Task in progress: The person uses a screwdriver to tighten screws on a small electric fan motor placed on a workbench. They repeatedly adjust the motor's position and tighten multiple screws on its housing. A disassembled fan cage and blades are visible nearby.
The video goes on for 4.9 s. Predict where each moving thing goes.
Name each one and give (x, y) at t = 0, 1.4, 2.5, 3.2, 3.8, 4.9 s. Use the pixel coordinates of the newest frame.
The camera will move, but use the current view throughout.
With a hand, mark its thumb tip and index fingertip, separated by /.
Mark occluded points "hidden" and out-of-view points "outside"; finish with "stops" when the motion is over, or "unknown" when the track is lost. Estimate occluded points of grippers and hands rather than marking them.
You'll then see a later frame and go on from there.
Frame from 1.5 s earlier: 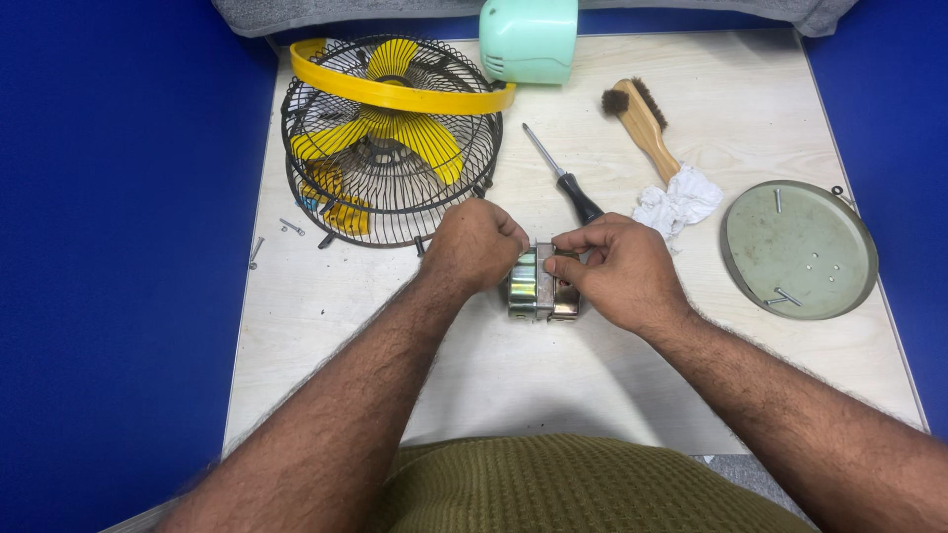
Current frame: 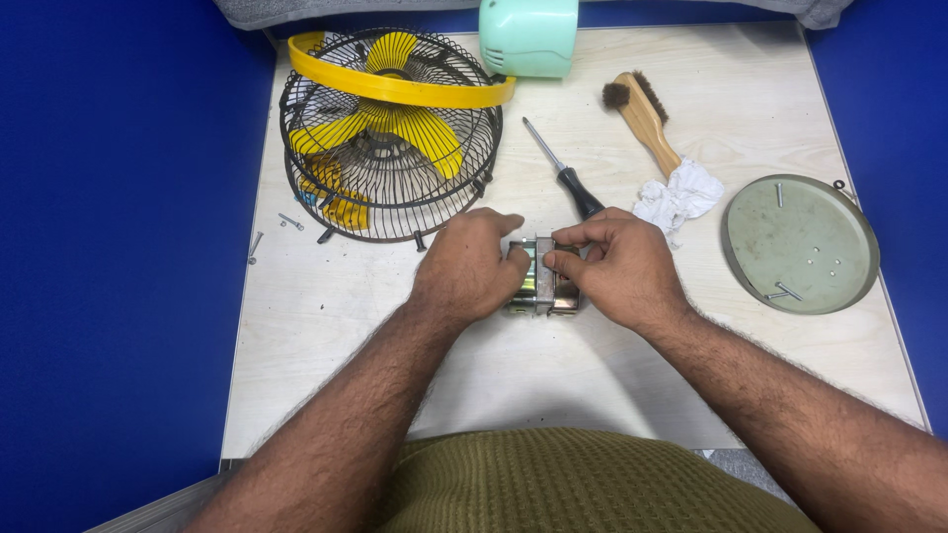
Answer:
black-handled screwdriver: (564, 173) (564, 173) (574, 172) (665, 218) (660, 227) (656, 230)
left hand: (515, 255)/(511, 237) (507, 258)/(517, 240) (522, 240)/(518, 250) stops
right hand: (550, 263)/(563, 250) (551, 263)/(561, 251) (619, 216)/(623, 215) (775, 198)/(744, 193) (771, 205)/(736, 198) (757, 191)/(729, 207)

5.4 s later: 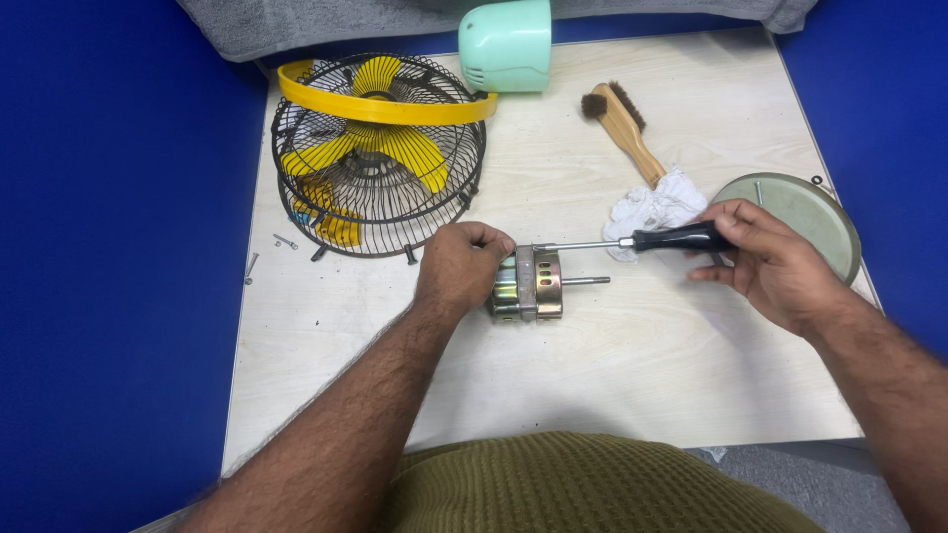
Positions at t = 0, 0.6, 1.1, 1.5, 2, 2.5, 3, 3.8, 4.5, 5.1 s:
right hand: (726, 214)/(700, 220) (735, 210)/(710, 220) (722, 209)/(698, 225) (725, 210)/(701, 220) (717, 215)/(697, 228) (740, 217)/(721, 202) (733, 211)/(708, 213) (728, 207)/(702, 208) (753, 215)/(742, 193) (728, 210)/(699, 229)

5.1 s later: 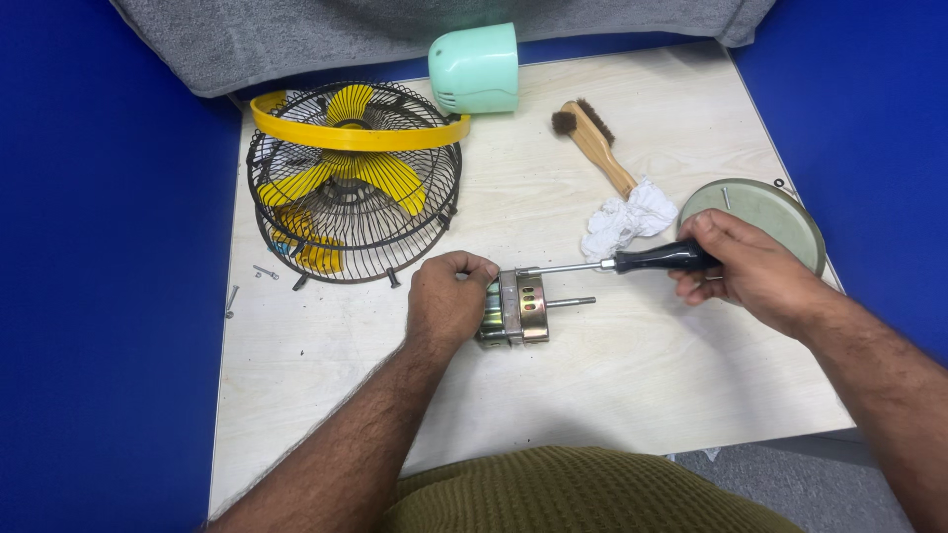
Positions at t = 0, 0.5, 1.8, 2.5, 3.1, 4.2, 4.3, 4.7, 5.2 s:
right hand: (700, 224)/(673, 243) (692, 251)/(687, 229) (706, 234)/(699, 206) (699, 231)/(684, 220) (699, 226)/(681, 209) (707, 239)/(708, 202) (699, 223)/(691, 210) (701, 212)/(679, 219) (692, 229)/(683, 219)

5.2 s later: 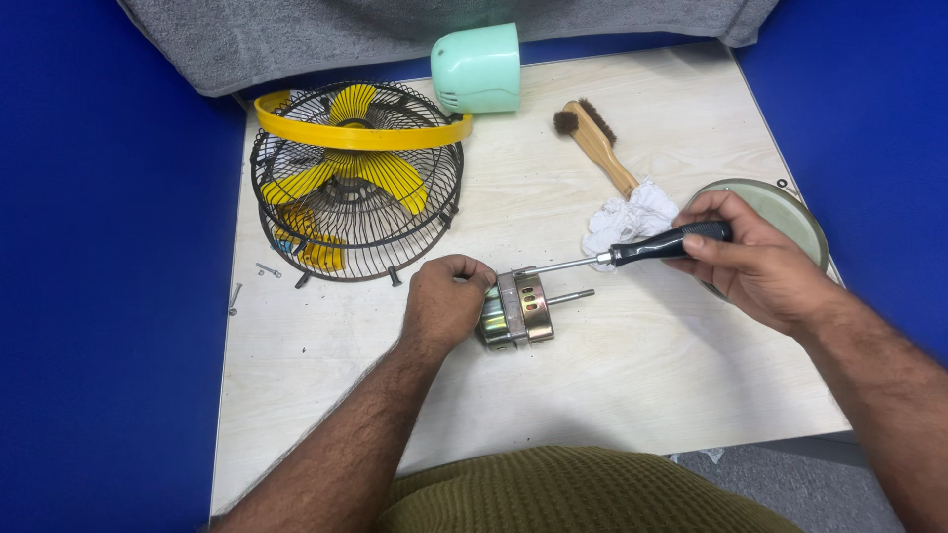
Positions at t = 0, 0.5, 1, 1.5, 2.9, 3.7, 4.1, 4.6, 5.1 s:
right hand: (693, 233)/(684, 222) (694, 236)/(695, 214) (683, 221)/(674, 217) (690, 243)/(685, 213) (692, 220)/(675, 220) (698, 215)/(684, 214) (700, 211)/(675, 221) (708, 221)/(685, 204) (707, 227)/(691, 211)

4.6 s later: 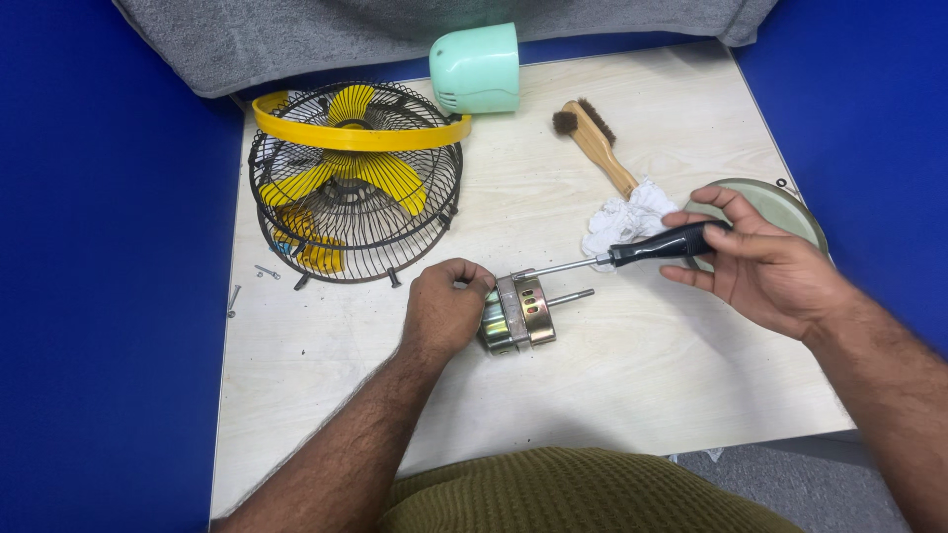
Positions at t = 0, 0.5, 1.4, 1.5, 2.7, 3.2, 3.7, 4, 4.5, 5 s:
right hand: (710, 221)/(686, 204) (708, 228)/(692, 211) (687, 236)/(679, 221) (687, 236)/(679, 226) (688, 218)/(679, 217) (692, 244)/(689, 226) (683, 239)/(679, 244) (686, 237)/(673, 236) (689, 220)/(673, 234) (675, 218)/(674, 248)

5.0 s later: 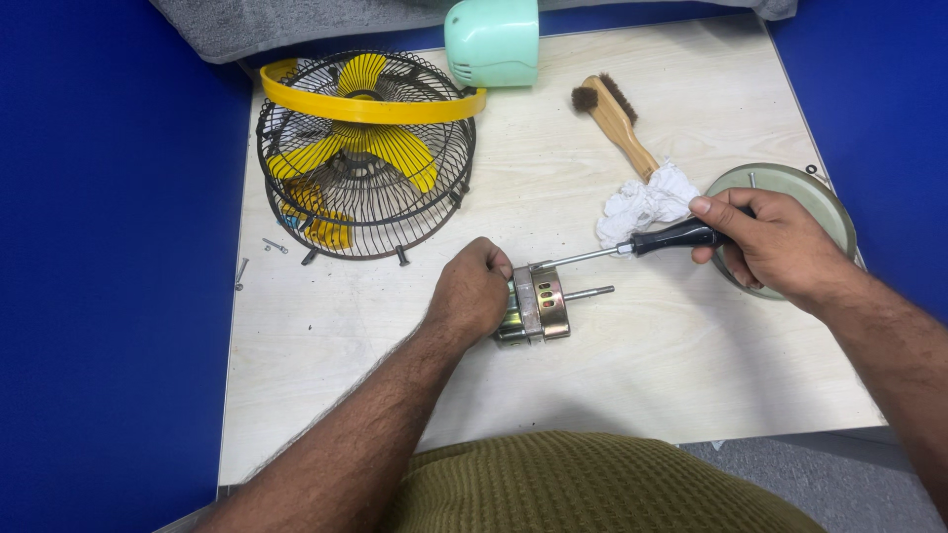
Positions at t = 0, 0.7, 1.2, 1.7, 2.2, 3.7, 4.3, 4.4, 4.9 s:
metal electric fan motor: (532, 305) (532, 303) (540, 292) (529, 271) (534, 275) hidden hidden hidden hidden
black-handled screwdriver: (640, 243) (688, 220) (602, 223) (613, 212) (591, 218) (651, 225) stops
left hand: (495, 271)/(506, 277) (534, 276)/(502, 289) (542, 282)/(508, 265) (542, 312)/(504, 224) (536, 303)/(484, 239) (349, 295)/(299, 243) (323, 294)/(287, 235) (322, 296)/(287, 235) (312, 296)/(283, 235)
right hand: (700, 202)/(697, 234) (670, 274)/(656, 251) (568, 265)/(584, 267) (577, 276)/(588, 264) (604, 256)/(603, 243) (350, 247)/(349, 232) (323, 236)/(333, 235) stops

